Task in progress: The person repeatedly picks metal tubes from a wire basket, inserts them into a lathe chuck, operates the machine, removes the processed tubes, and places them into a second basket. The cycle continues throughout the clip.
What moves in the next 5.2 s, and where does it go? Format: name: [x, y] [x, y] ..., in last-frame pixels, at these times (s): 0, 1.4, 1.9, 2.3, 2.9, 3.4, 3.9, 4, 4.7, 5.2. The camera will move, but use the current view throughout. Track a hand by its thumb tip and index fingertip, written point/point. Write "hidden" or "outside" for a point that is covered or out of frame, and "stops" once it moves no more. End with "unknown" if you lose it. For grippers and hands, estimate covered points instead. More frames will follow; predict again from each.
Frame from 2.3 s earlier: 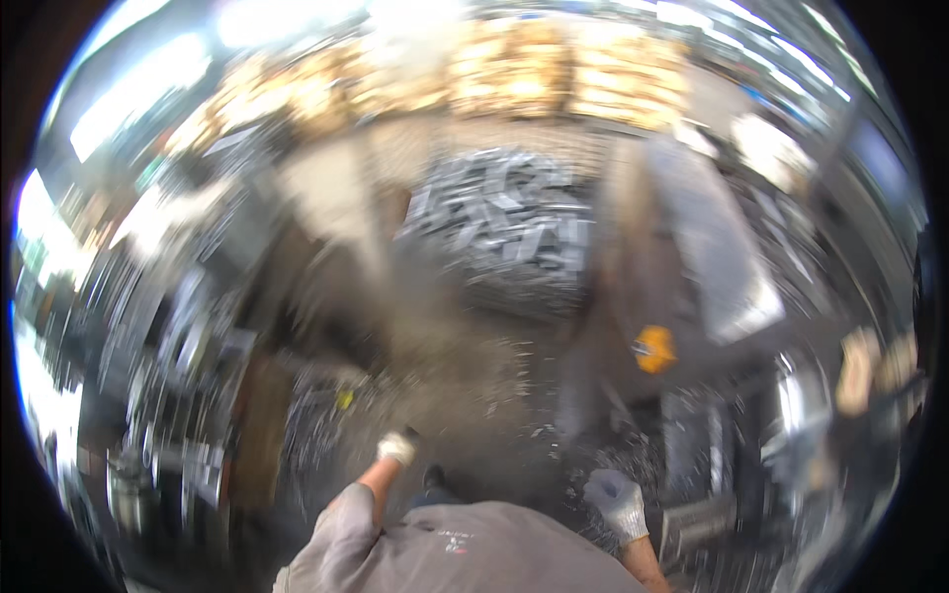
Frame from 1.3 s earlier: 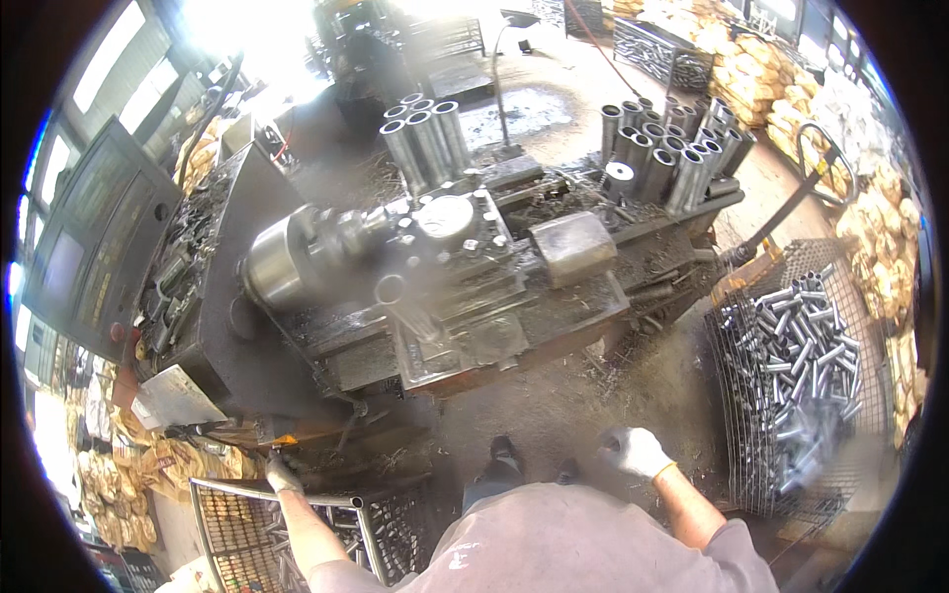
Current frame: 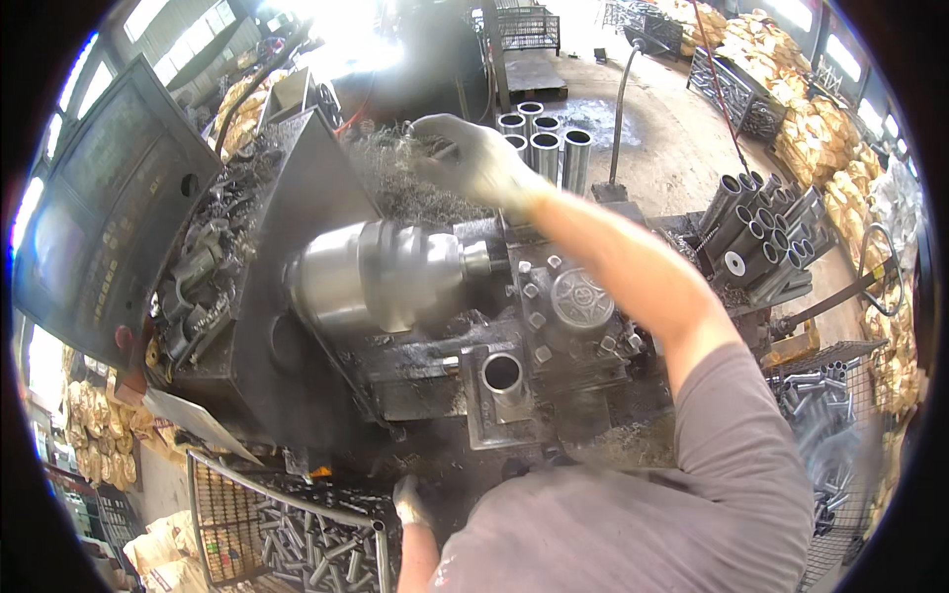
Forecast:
flared steel tube: [506, 387] [506, 387] [506, 387] [502, 362] [424, 423] [429, 293] [481, 257] [479, 255] [479, 247] [479, 247]
flared steel tube: [477, 258] [457, 422] [512, 448] [605, 406] stops
split metal clamping sleeve: hidden [496, 426] [461, 461] [502, 425] [484, 403] [469, 289] hidden hidden hidden hidden
left hand: [414, 476]/[416, 472] [475, 426]/[482, 395] [433, 434]/[462, 425] [525, 373]/[494, 336] [374, 393]/[425, 380] [493, 353]/[487, 336] [346, 462]/[354, 457] [319, 480]/[333, 475] [278, 480]/[272, 480] [167, 288]/[141, 264]
right hand: [448, 185]/[445, 163] [501, 468]/[517, 437] [526, 478]/[526, 446] [597, 427]/[610, 410] [481, 408]/[490, 394] [501, 322]/[471, 247] [507, 284]/[508, 261] [491, 285]/[494, 262] [544, 234]/[539, 199] [697, 369]/[698, 343]

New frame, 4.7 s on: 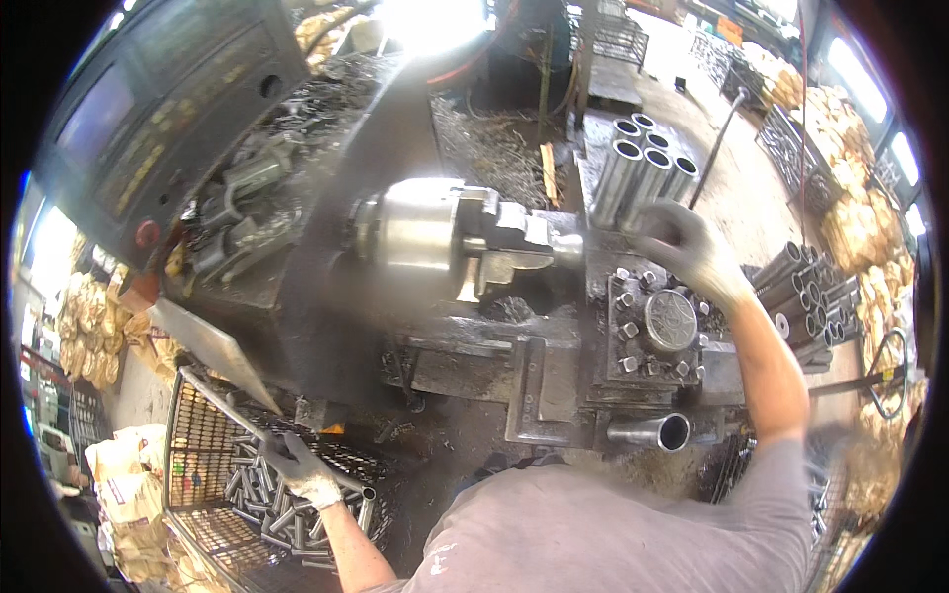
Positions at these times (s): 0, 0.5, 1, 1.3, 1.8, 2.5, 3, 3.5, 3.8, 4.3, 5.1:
flared steel tube: [648, 433] [648, 433] [648, 433] [621, 448] outside outside outside stops
left hand: [283, 431]/[275, 428] [209, 194]/[186, 162] [446, 519]/[439, 514] [449, 587]/[442, 587] outside outside outside unknown
right hand: [646, 249]/[646, 214] [734, 415]/[741, 392] [664, 453]/[676, 414] [597, 451]/[607, 433] outside outside unknown

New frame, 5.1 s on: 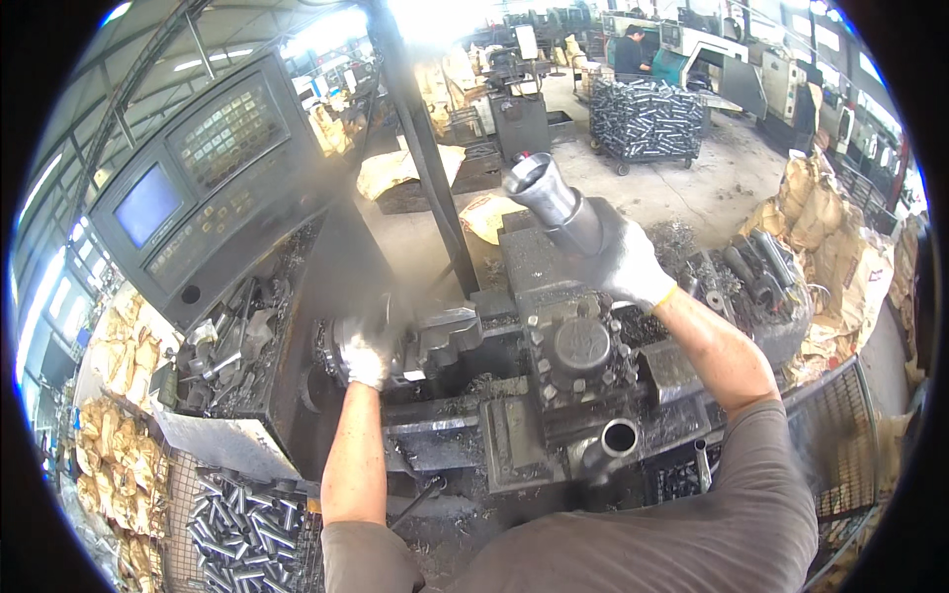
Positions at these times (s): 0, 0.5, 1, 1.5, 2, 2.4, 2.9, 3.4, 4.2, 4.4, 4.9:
flared steel tube: [608, 449] [608, 449] [608, 449] [454, 488] [455, 398] [500, 313] [495, 321] [491, 315] [487, 322] [487, 322] hidden
flared steel tube: [552, 203] [500, 467] hidden hidden hidden hidden hidden hidden hidden hidden hidden
split metal clamping sleeve: [578, 231] [526, 475] [510, 483] [520, 443] [492, 415] [508, 312] hidden hidden hidden hidden hidden
left hand: [405, 319]/[385, 291] [514, 445]/[511, 437] [489, 459]/[519, 466] [456, 453]/[475, 457] [432, 390]/[405, 349] [405, 334]/[391, 282] [340, 523]/[358, 523] [331, 524]/[335, 523] [304, 249]/[267, 219] [409, 402]/[396, 385] unknown
right hand: [560, 267]/[577, 211] [523, 505]/[530, 487] [673, 480]/[692, 450] [531, 463]/[536, 440] [479, 447]/[474, 387] [544, 310]/[531, 289] [524, 340]/[528, 321] [500, 320]/[495, 292] [577, 488]/[571, 470] [542, 502]/[538, 488] outside

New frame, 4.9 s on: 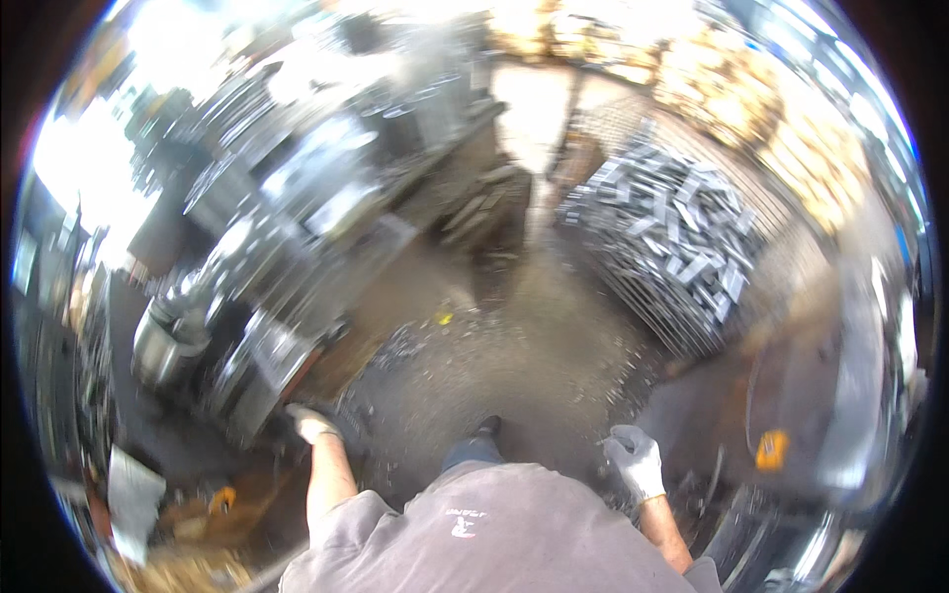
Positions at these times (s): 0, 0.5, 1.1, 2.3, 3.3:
flared steel tube: hidden hidden hidden [618, 184] [391, 289]
flared steel tube: hidden hidden hidden [695, 194] [448, 229]
left hand: [303, 407]/[305, 414] [238, 506]/[238, 515] [500, 296]/[498, 301] [615, 174]/[624, 188] [407, 292]/[393, 283]
right hand: [604, 444]/[610, 432] [485, 380]/[490, 370] [622, 249]/[626, 247] [684, 199]/[685, 198] [451, 253]/[441, 242]

